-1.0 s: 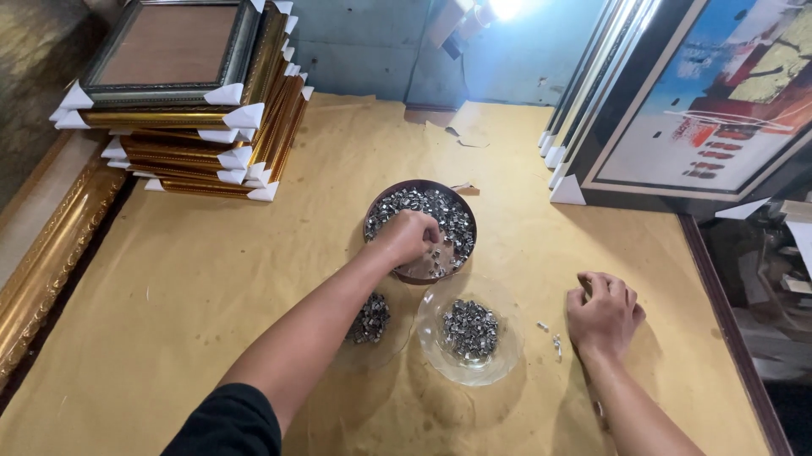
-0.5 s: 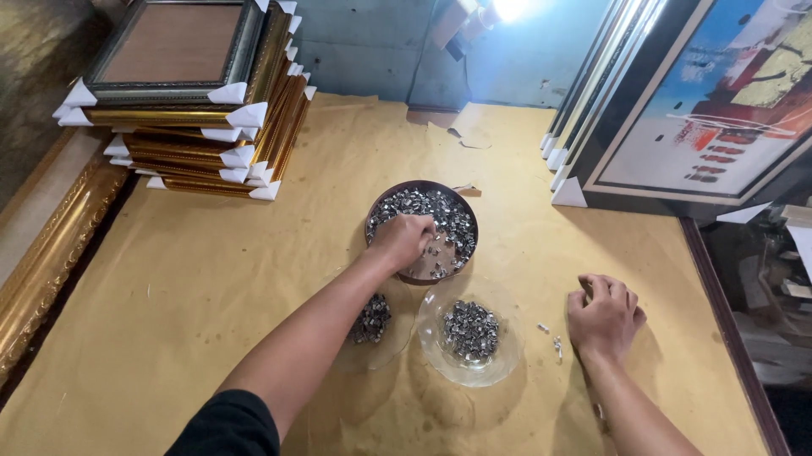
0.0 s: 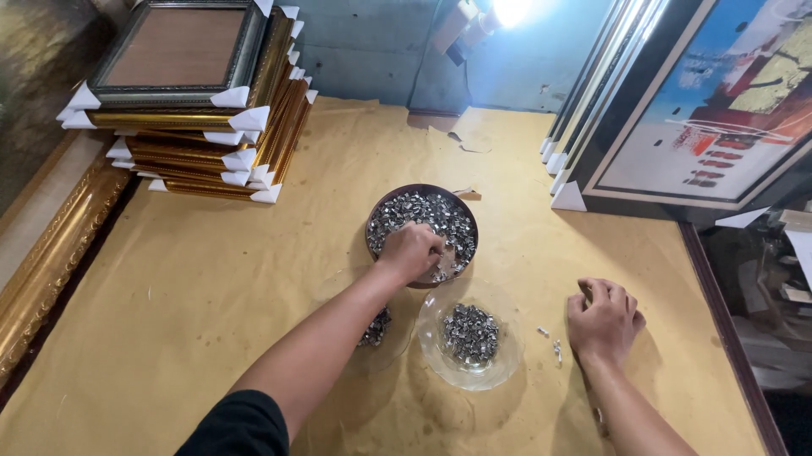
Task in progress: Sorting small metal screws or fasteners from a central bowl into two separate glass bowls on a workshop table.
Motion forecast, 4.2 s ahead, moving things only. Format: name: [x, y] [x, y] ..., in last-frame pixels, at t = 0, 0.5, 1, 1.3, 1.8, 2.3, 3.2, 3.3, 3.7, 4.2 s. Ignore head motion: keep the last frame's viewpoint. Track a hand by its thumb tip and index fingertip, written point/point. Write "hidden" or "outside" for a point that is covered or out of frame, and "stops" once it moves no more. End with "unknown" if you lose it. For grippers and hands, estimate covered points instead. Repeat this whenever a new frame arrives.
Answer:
small metal fastener: hidden hidden hidden hidden [436, 242] [457, 265] hidden hidden hidden hidden
left hand: [435, 259]/[438, 257] [409, 229]/[416, 226] [417, 241]/[420, 242] [405, 228]/[409, 242] [433, 247]/[432, 246] [446, 274]/[457, 263] [434, 240]/[436, 236] [443, 246]/[446, 245] [437, 243]/[439, 244] [431, 251]/[437, 251]

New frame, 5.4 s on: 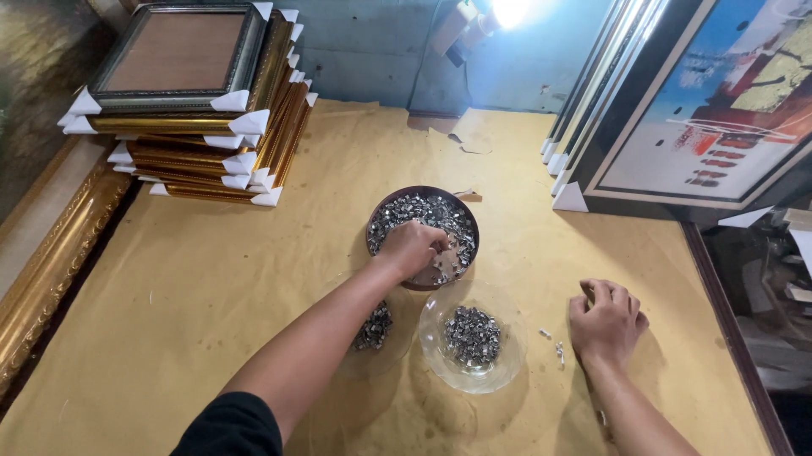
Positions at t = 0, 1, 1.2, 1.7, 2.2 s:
small metal fastener: hidden hidden [452, 254] [450, 262] [470, 273]
left hand: [433, 253]/[441, 250] [447, 251]/[456, 251] [448, 258]/[455, 252] [445, 257]/[444, 265] [470, 269]/[470, 272]

